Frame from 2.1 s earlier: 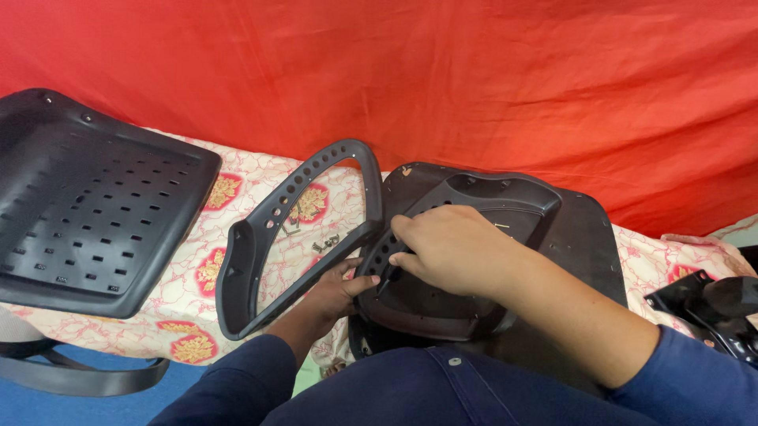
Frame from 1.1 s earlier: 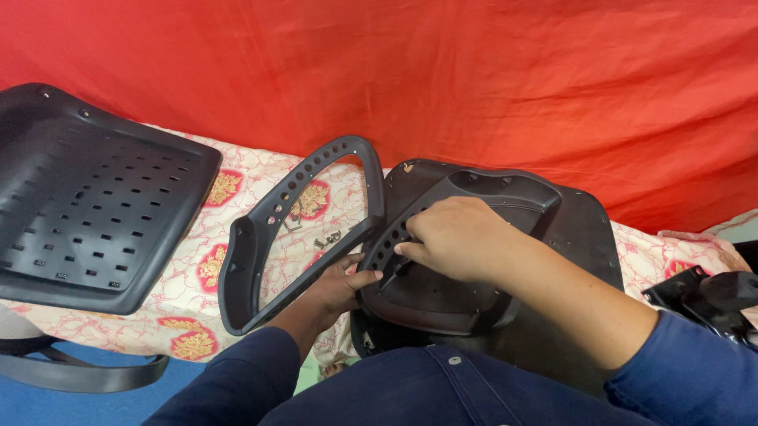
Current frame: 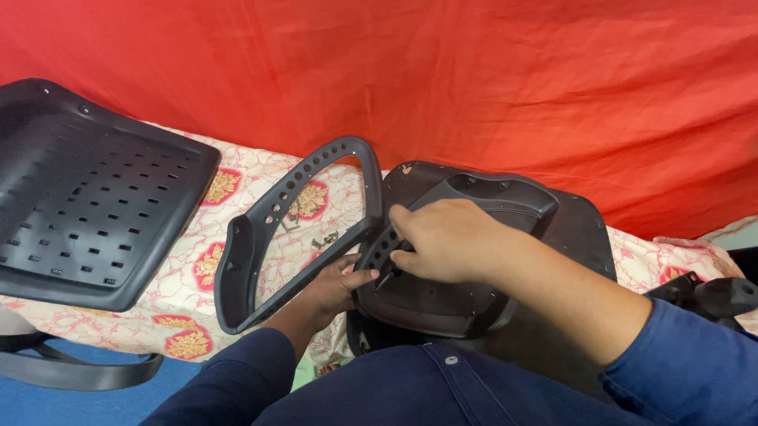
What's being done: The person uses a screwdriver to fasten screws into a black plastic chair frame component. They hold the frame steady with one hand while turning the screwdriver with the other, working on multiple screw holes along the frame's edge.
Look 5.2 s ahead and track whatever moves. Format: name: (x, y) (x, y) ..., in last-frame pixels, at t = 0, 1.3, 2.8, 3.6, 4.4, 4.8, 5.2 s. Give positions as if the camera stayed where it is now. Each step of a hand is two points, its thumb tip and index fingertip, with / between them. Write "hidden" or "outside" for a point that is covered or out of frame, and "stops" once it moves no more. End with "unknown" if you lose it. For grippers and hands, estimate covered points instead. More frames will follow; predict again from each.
black screwdriver: (392, 266) (396, 257) (404, 261) (400, 252) (406, 256) (387, 251) (402, 262)
left hand: (375, 272)/(366, 260) (378, 245)/(373, 262) (379, 244)/(363, 257) (376, 246)/(367, 257) (373, 246)/(363, 258) (375, 248)/(362, 260) (378, 251)/(358, 258)
right hand: (399, 259)/(414, 237) (408, 270)/(400, 245) (408, 270)/(417, 246) (409, 262)/(415, 239) (414, 267)/(422, 238) (391, 262)/(394, 237) (399, 272)/(420, 246)

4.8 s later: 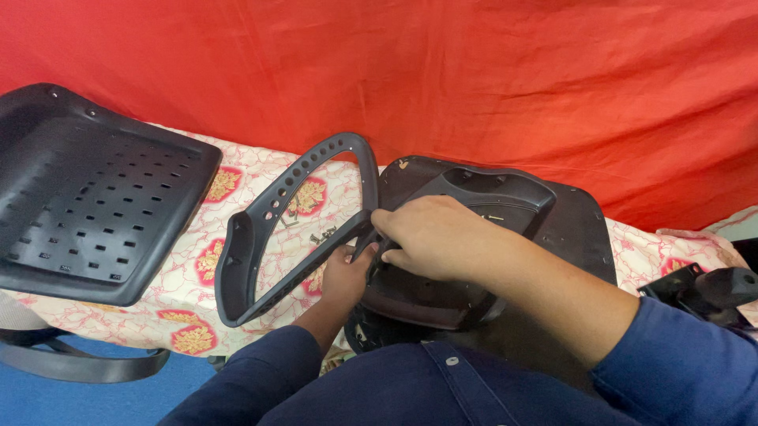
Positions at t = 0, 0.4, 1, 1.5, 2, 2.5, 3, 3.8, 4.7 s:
black screwdriver: (385, 248) (400, 259) (403, 254) (394, 265) (406, 257) (396, 257) (401, 260) (393, 265) (390, 263)
right hand: (389, 259)/(391, 234) (397, 269)/(418, 242) (413, 259)/(413, 238) (402, 269)/(416, 247) (420, 264)/(423, 235) (405, 271)/(418, 247) (412, 270)/(419, 239) (397, 268)/(416, 245) (396, 273)/(408, 251)

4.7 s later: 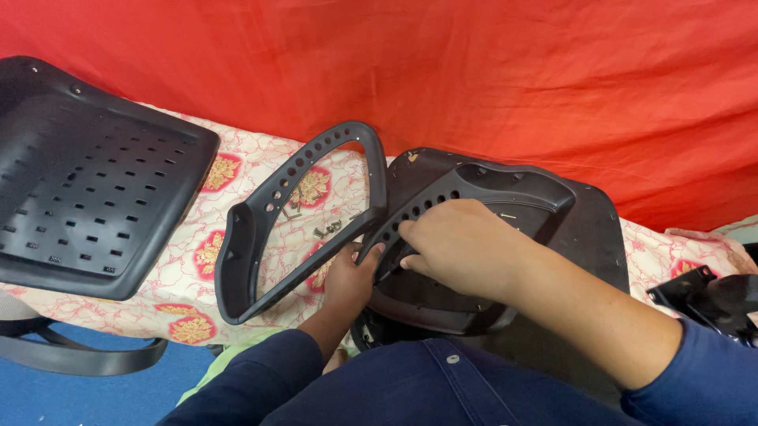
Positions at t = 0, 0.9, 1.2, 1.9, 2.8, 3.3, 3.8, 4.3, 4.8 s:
right hand: (405, 268)/(418, 246) (393, 265)/(398, 239) (378, 254)/(410, 241) (400, 266)/(407, 244) (384, 257)/(411, 247) (404, 267)/(407, 244) (391, 273)/(402, 247) (409, 266)/(424, 237) (400, 264)/(399, 239)

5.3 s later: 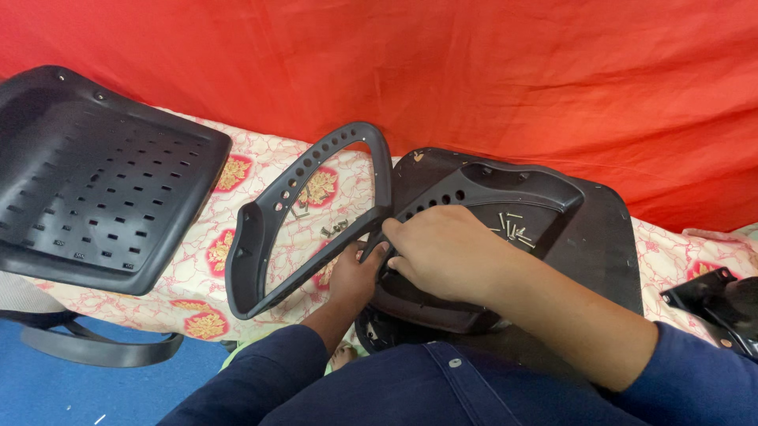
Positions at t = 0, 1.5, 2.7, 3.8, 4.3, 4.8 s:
black screwdriver: (388, 260) (398, 267) (402, 261) (396, 251) (401, 257) (403, 256)
right hand: (396, 266)/(404, 244) (400, 264)/(426, 250) (409, 270)/(419, 247) (404, 260)/(412, 238) (406, 257)/(426, 241) (414, 266)/(413, 245)

